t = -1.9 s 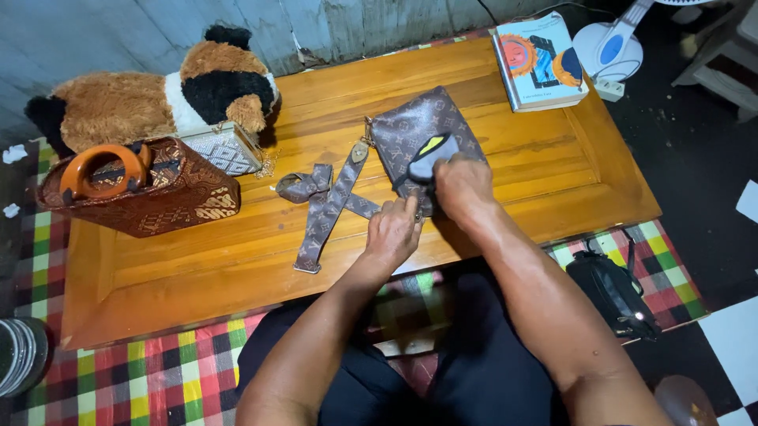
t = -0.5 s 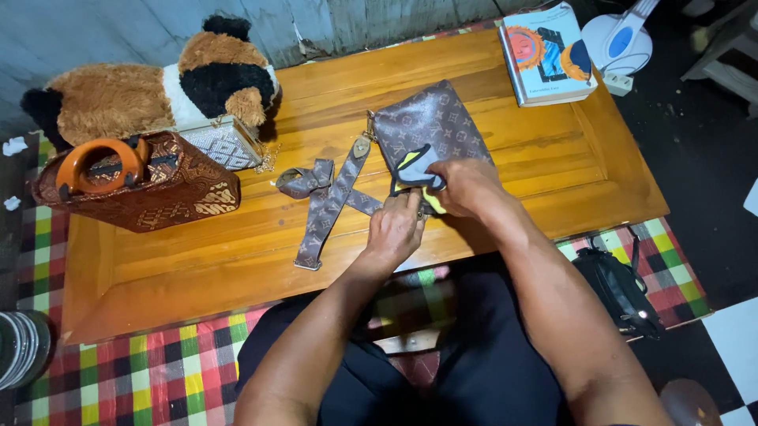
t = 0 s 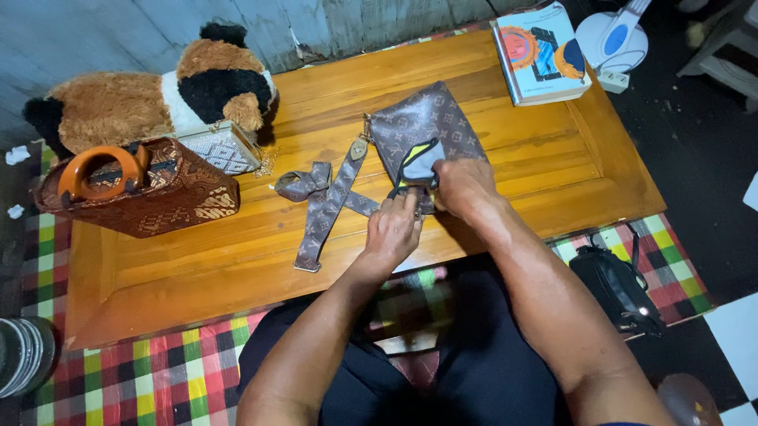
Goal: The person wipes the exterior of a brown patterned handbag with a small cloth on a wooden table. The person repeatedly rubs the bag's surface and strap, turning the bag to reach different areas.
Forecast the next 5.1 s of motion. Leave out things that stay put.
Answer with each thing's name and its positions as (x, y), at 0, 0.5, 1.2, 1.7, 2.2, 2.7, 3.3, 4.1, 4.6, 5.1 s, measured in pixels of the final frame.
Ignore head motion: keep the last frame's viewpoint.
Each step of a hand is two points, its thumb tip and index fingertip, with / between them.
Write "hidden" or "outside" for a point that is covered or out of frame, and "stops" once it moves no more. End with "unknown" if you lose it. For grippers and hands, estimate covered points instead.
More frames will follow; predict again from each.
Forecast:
brown monogram handbag with strap: (425, 141) (426, 141) (426, 140) (425, 140) (420, 148) (427, 148) (431, 147) (420, 153) stops
gray and yellow cloth: (419, 166) (414, 177) (413, 174) (428, 152) (439, 144) (433, 163) (420, 172) (434, 165) (433, 169) (425, 169)
left hand: (419, 219)/(414, 193) (417, 221)/(412, 200) (419, 221)/(413, 201) (421, 220)/(416, 195) (418, 219)/(413, 192) (400, 213)/(395, 183) (403, 215)/(405, 197) (380, 209)/(382, 181) (399, 220)/(406, 187) (437, 220)/(425, 199)
right hand: (439, 189)/(439, 174) (425, 213)/(417, 173) (436, 200)/(422, 186) (451, 168)/(444, 160) (453, 171)/(459, 149) (448, 191)/(450, 172) (439, 204)/(429, 190) (445, 185)/(450, 169) (440, 181)/(447, 168) (435, 188)/(438, 169)

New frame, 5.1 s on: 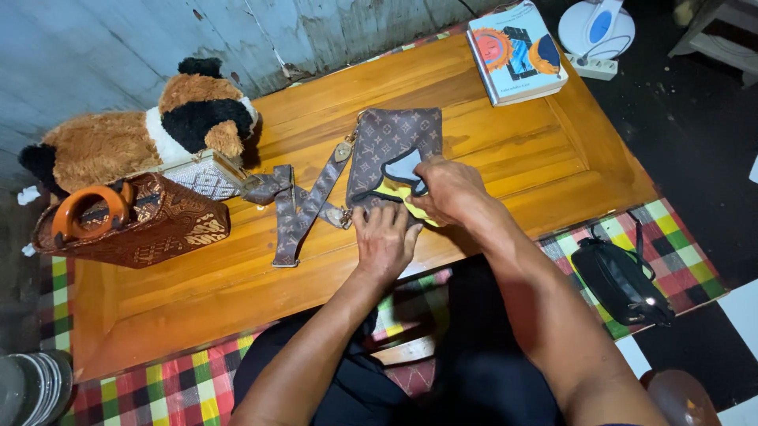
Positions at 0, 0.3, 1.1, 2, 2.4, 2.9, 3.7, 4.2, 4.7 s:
brown monogram handbag with strap: (394, 161) (392, 164) (386, 166) (378, 167) (378, 166) (378, 167) (377, 167) (376, 171) (379, 174)
gray and yellow cloth: (403, 180) (408, 163) (403, 169) (396, 166) (391, 176) (389, 191) (393, 179) (390, 185) (395, 197)
left hand: (420, 230)/(406, 209) (419, 229)/(405, 208) (421, 232)/(398, 204) (406, 226)/(390, 204) (407, 226)/(391, 207) (403, 231)/(388, 214) (412, 227)/(390, 201) (405, 225)/(393, 210) (400, 227)/(391, 219)
right hand: (413, 199)/(417, 179) (433, 174)/(428, 157) (406, 198)/(424, 166) (413, 193)/(414, 168) (406, 193)/(409, 174) (394, 212)/(398, 196) (402, 194)/(416, 189) (399, 202)/(402, 185) (397, 215)/(403, 201)

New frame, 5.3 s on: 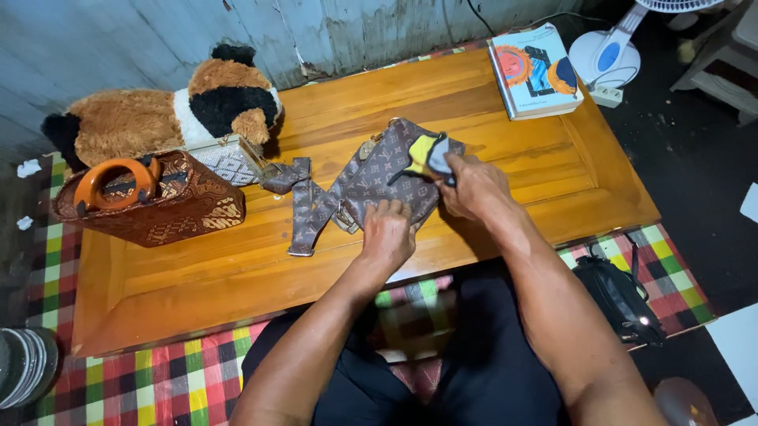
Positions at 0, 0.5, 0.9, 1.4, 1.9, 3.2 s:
gray and yellow cloth: (432, 156) (432, 154) (407, 184) (414, 172) stops
right hand: (442, 186)/(445, 159) (446, 176)/(448, 153) (417, 208)/(418, 196) (432, 197)/(424, 169) (436, 194)/(428, 167) (430, 196)/(424, 175)

